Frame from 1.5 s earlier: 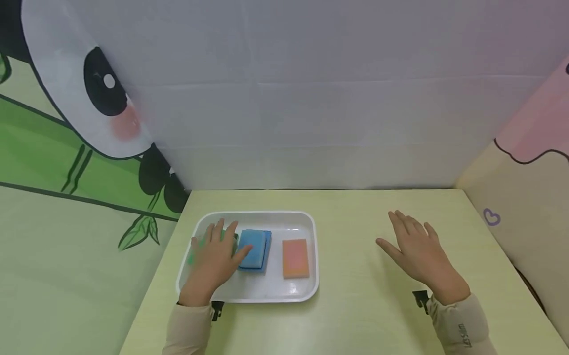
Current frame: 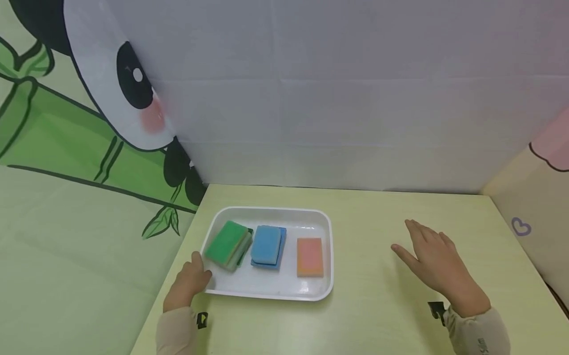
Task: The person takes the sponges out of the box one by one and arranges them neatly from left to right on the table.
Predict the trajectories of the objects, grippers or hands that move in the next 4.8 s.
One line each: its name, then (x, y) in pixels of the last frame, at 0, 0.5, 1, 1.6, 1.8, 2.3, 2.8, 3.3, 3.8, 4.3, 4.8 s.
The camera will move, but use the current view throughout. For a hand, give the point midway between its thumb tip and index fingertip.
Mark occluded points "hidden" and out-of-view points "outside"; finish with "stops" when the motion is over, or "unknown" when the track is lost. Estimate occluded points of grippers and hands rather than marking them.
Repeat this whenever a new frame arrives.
pink and orange sponge: (309, 256) (309, 256) (309, 256) (309, 256) (309, 256) (309, 256) (309, 256) (311, 251) (313, 250) (315, 243) (331, 229)
left hand: (197, 265) (196, 264) (193, 265) (193, 266) (193, 265) (198, 265) (202, 265) (204, 264) stops
right hand: (392, 233) (390, 234) (379, 241) (354, 242) (341, 241) (315, 239) (302, 249) (300, 252) (303, 251) (306, 243) (321, 228)

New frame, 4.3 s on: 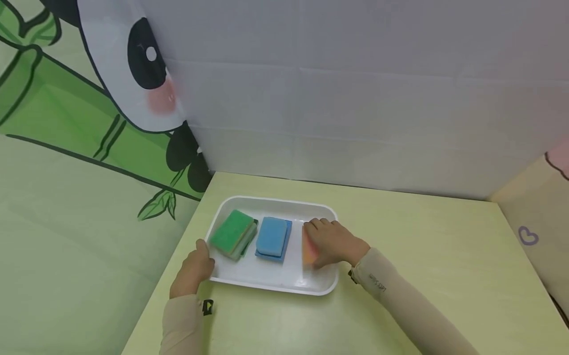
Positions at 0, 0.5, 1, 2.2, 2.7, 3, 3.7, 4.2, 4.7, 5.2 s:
pink and orange sponge: (310, 247) (328, 235) (361, 224) (371, 227) (367, 234) (367, 236) (366, 238) (371, 232) stops
left hand: (200, 253) (200, 252) (200, 252) (192, 253) (188, 253) (186, 254) (186, 253) (192, 253) stops
right hand: (300, 246) (317, 233) (351, 221) (361, 221) (357, 229) (357, 231) (357, 229) (363, 230) (370, 246) (363, 246)

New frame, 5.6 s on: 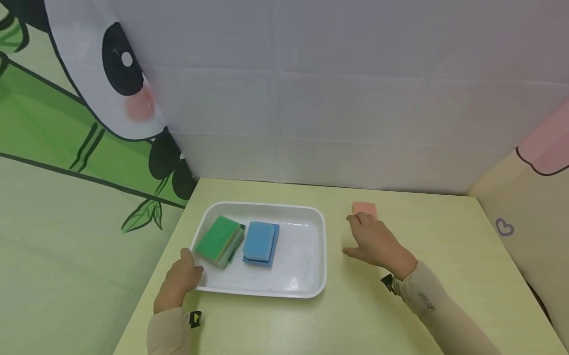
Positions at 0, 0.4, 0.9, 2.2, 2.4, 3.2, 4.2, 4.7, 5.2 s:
rounded blue sponge with dark backing: (259, 242) (259, 242) (259, 242) (251, 247) (249, 248) (267, 246) (341, 233) (377, 229) (395, 225)
left hand: (187, 260) (190, 260) (190, 260) (179, 263) (178, 264) (176, 264) (181, 263) stops
right hand: (339, 234) (316, 232) (281, 231) (237, 247) (236, 248) (251, 248) (325, 234) (362, 228) (379, 225)

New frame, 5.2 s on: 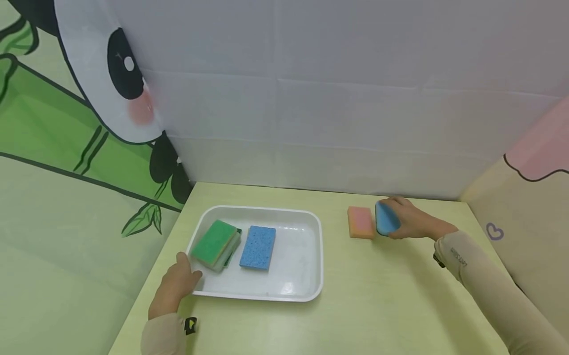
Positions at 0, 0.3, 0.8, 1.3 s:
rounded blue sponge with dark backing: (388, 218) (390, 222) (389, 240) (386, 243)
left hand: (185, 265) (183, 266) (172, 269) (172, 269)
right hand: (375, 217) (377, 221) (376, 238) (373, 241)

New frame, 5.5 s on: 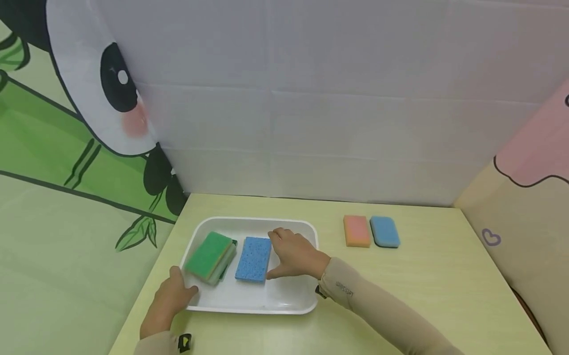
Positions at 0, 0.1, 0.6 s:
right hand: (260, 254) (258, 255) (246, 258)

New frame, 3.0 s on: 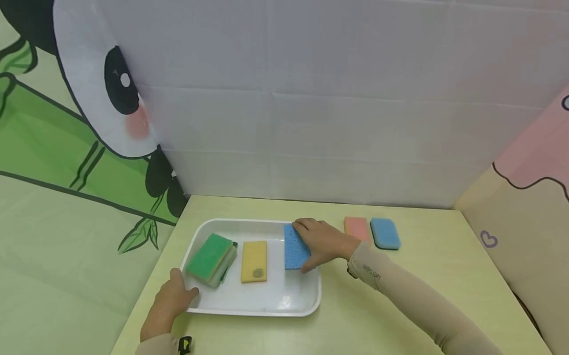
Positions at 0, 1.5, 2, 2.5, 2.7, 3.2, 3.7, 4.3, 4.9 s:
rectangular textured blue sponge: (298, 247) (388, 243) (415, 239) (425, 251) (424, 250) (422, 250) (419, 246) (419, 251) (419, 251)
right hand: (288, 245) (377, 239) (402, 237) (415, 245) (414, 249) (410, 249) (407, 247) (388, 237) (328, 235)

